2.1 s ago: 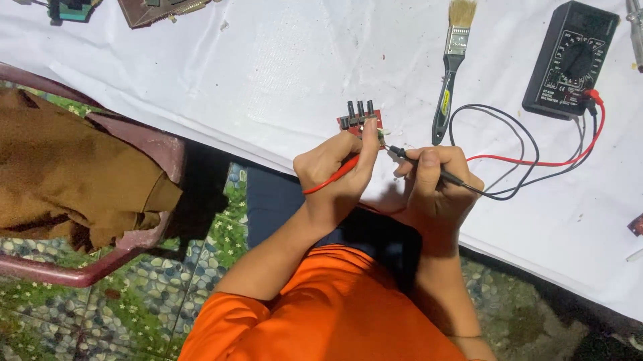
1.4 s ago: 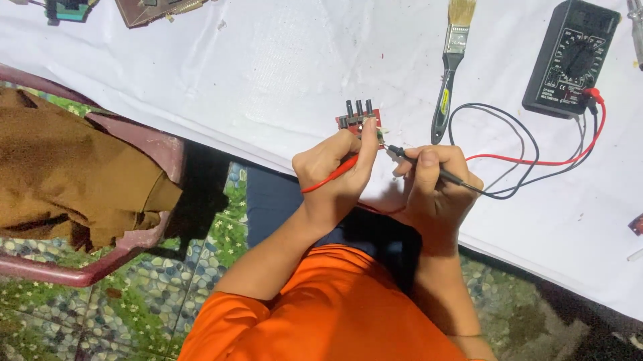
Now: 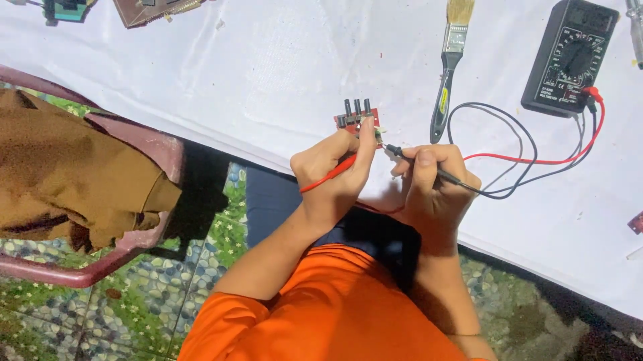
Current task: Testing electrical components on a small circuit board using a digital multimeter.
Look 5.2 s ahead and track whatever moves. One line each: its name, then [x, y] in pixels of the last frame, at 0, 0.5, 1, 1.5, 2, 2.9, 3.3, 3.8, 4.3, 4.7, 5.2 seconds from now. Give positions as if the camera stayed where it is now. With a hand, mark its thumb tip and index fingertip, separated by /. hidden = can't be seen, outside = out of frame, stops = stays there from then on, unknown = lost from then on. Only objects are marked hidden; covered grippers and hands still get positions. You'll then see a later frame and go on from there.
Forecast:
red multimeter probe: [345, 164] [344, 165] [344, 164] [343, 165] [343, 165] [344, 168] [344, 167] [345, 166] [334, 164] [331, 162] [329, 160]
left hand: [367, 122]/[359, 164] [367, 122]/[360, 162] [367, 123]/[360, 162] [366, 124]/[359, 163] [365, 124]/[358, 163] [366, 126]/[359, 164] [364, 125]/[358, 165] [367, 125]/[360, 164] [355, 120]/[350, 160] stops

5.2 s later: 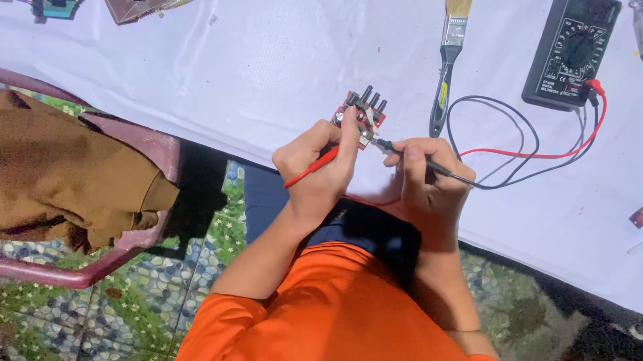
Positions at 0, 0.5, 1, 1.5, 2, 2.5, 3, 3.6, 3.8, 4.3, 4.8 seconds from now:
red multimeter probe: [327, 157] [326, 153] [324, 151] [324, 151] [323, 150] [325, 150] [323, 154] [324, 152] [325, 152] [315, 151] [308, 135]
left hand: [350, 112]/[347, 155] [350, 109]/[342, 152] [346, 107]/[340, 155] [347, 107]/[341, 154] [347, 106]/[339, 155] [347, 107]/[338, 154] [346, 109]/[340, 157] [348, 109]/[343, 155] [349, 109]/[341, 155] [333, 107]/[331, 153] [328, 87]/[328, 132]

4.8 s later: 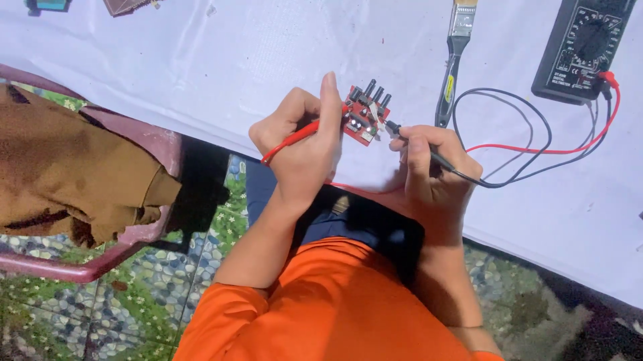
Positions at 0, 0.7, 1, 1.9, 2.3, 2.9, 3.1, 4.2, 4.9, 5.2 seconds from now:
red multimeter probe: [308, 130] [303, 106] [303, 100] [313, 89] [323, 108] [339, 114] [345, 116] [338, 114] [337, 112] [332, 115]
left hand: [329, 81]/[330, 127] [327, 65]/[311, 117] [330, 58]/[310, 112] [337, 44]/[316, 102] [350, 59]/[331, 113] [363, 69]/[343, 119] [368, 68]/[347, 120] [360, 68]/[341, 118] [360, 67]/[337, 117] [356, 71]/[335, 124]

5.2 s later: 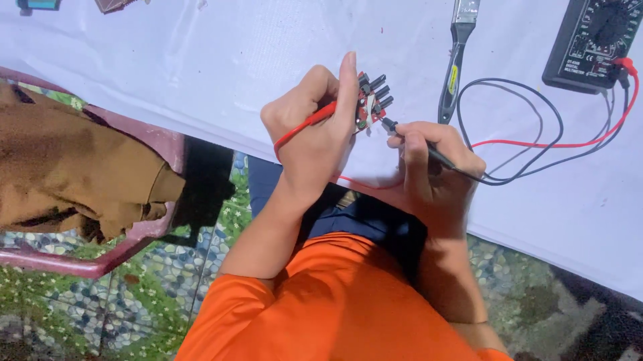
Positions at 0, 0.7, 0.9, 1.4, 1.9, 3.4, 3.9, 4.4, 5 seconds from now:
red multimeter probe: [325, 111] [320, 125] [320, 129] [314, 139] [304, 144] [285, 129] [291, 118] stops
black multimeter probe: [421, 145] [420, 155] [424, 158] [439, 142] [450, 138] [431, 143] stops
left hand: [349, 64]/[329, 120] [344, 79]/[339, 129] [342, 84]/[339, 128] [336, 94]/[335, 137] [322, 105]/[324, 142] [292, 89]/[301, 127] [303, 80]/[309, 111] stops
right hand: [420, 133]/[401, 134] [420, 139]/[399, 144] [421, 145]/[399, 148] [435, 130]/[407, 132] [461, 124]/[427, 125] [420, 135]/[404, 127] [414, 137]/[397, 130] [415, 136]/[400, 128] [418, 135]/[401, 127]

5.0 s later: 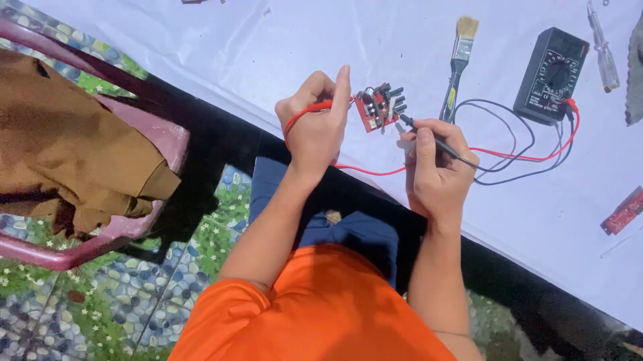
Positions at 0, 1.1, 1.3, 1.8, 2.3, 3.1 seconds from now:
red multimeter probe: [325, 104] [327, 104] [327, 105] [328, 105] [327, 105] [344, 147]
black multimeter probe: [431, 137] [431, 138] [433, 139] [429, 141] [428, 141] [436, 157]
left hand: [344, 76]/[341, 101] [345, 74]/[336, 108] [345, 73]/[336, 110] [345, 73]/[335, 110] [344, 73]/[333, 111] [383, 113]/[373, 141]
right hand: [424, 131]/[411, 124] [424, 131]/[417, 126] [427, 131]/[418, 126] [424, 133]/[414, 131] [423, 132]/[415, 131] [428, 149]/[419, 138]

